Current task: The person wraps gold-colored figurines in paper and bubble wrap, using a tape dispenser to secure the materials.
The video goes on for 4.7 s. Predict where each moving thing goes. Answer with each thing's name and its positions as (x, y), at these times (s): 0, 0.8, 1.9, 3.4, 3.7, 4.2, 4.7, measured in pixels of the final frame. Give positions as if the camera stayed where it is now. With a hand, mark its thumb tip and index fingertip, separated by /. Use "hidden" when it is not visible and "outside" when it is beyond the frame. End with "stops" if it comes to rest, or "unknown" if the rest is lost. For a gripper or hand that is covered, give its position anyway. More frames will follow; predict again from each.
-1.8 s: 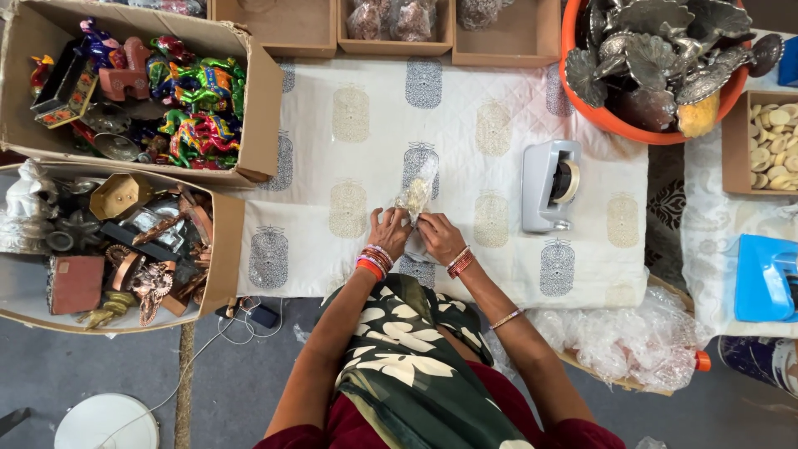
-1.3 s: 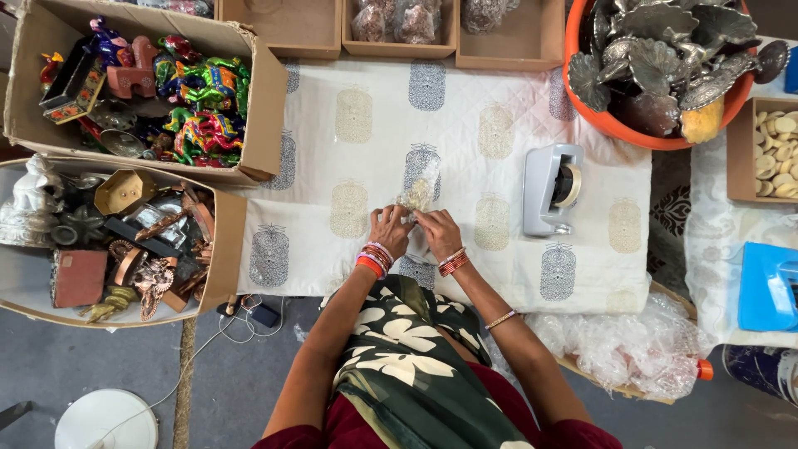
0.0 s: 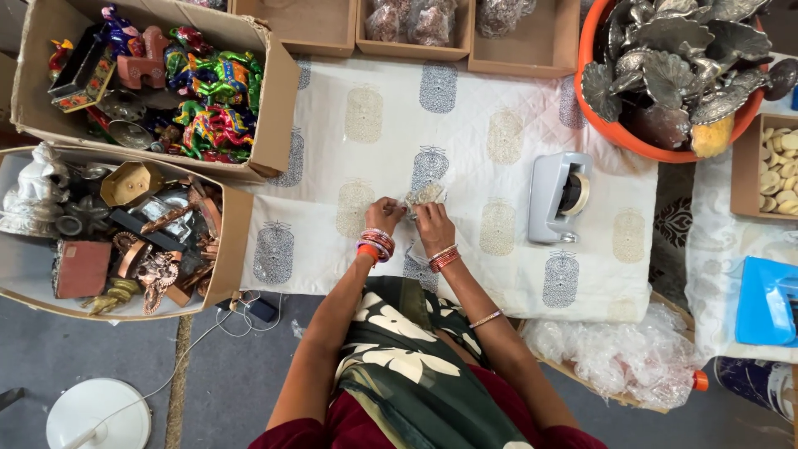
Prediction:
left hand: (403, 208)/(396, 203) (412, 220)/(408, 205) (423, 223)/(413, 196) (425, 224)/(423, 192) stops
right hand: (418, 218)/(414, 206) (420, 216)/(417, 208) (427, 199)/(441, 184) (429, 180)/(432, 169) (426, 168)/(437, 159) (420, 177)/(422, 163) (432, 188)/(426, 183)

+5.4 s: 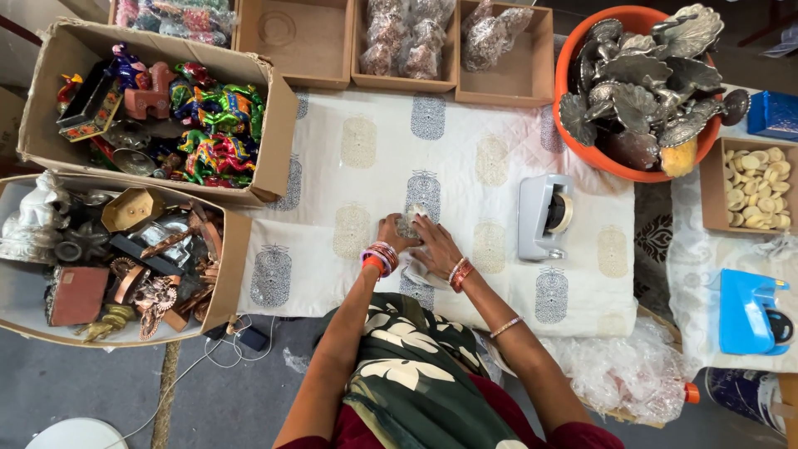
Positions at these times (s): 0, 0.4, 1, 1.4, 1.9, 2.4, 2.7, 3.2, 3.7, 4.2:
gold figurine in bubble wrap: (409, 224) (409, 221) (426, 222) (427, 217) (423, 216) (429, 229) (425, 240) (436, 251) stops
left hand: (418, 241)/(395, 211) (421, 243)/(397, 220) (432, 255)/(426, 212) (437, 241)/(436, 222) (431, 227)/(429, 226) (434, 237)/(437, 221) (420, 243)/(400, 222) (433, 252)/(403, 232) (437, 254)/(412, 233) (437, 256)/(408, 236)
right hand: (412, 248)/(413, 220) (425, 243)/(411, 223) (433, 242)/(439, 226) (426, 243)/(439, 224) (431, 272)/(437, 259) (441, 263)/(451, 228) (523, 238)/(526, 223) (560, 245)/(553, 240) (558, 241)/(555, 239) (554, 254)/(551, 253)

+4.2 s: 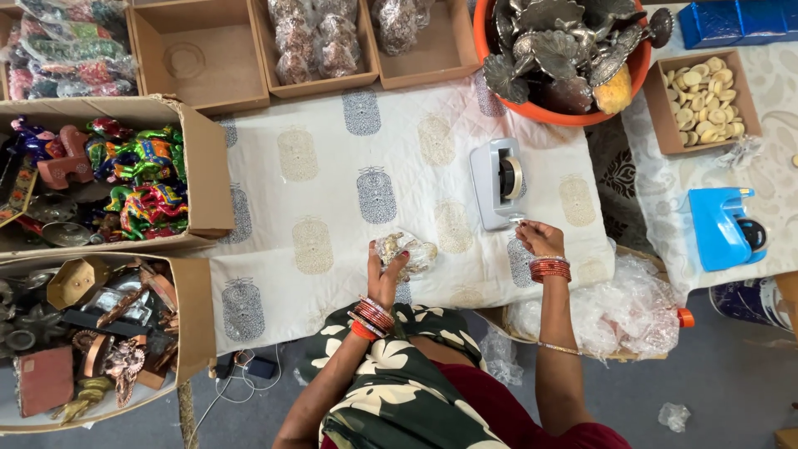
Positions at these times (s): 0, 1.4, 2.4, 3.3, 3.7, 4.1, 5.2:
strip of clear tape: (516, 222) (418, 257) hidden hidden hidden hidden hidden
left hand: (401, 256)/(372, 241) (399, 256)/(388, 237) (407, 262)/(397, 240) (419, 276)/(405, 254) (413, 270)/(385, 239) (417, 274)/(385, 233) (405, 286)/(405, 266)
right hand: (522, 225)/(519, 223) (433, 264)/(428, 256) (428, 263)/(425, 259) (429, 265)/(426, 224) (419, 258)/(417, 218) (422, 250)/(420, 230) (427, 256)/(422, 244)

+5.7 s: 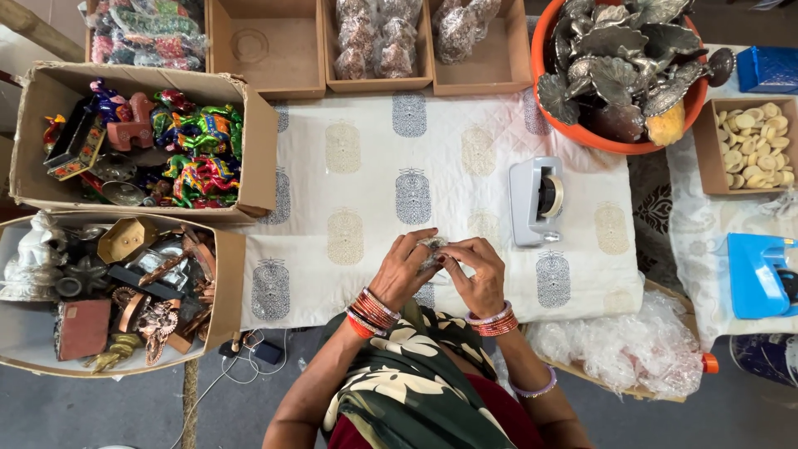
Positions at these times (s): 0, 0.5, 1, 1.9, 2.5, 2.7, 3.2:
gold figurine in bubble wrap: (433, 253) (441, 261) (432, 251) (432, 228) (418, 226) (423, 237) (432, 220)
left hand: (435, 269)/(431, 253) (426, 280)/(442, 256) (433, 269)/(447, 267) (435, 254)/(436, 236) (431, 252)/(419, 234) (437, 256)/(421, 230) (440, 244)/(430, 222)
right hand: (442, 257)/(442, 246) (438, 277)/(445, 240) (445, 262)/(448, 246) (445, 252)/(462, 236) (446, 263)/(457, 231) (443, 256)/(453, 230) (455, 245)/(454, 226)

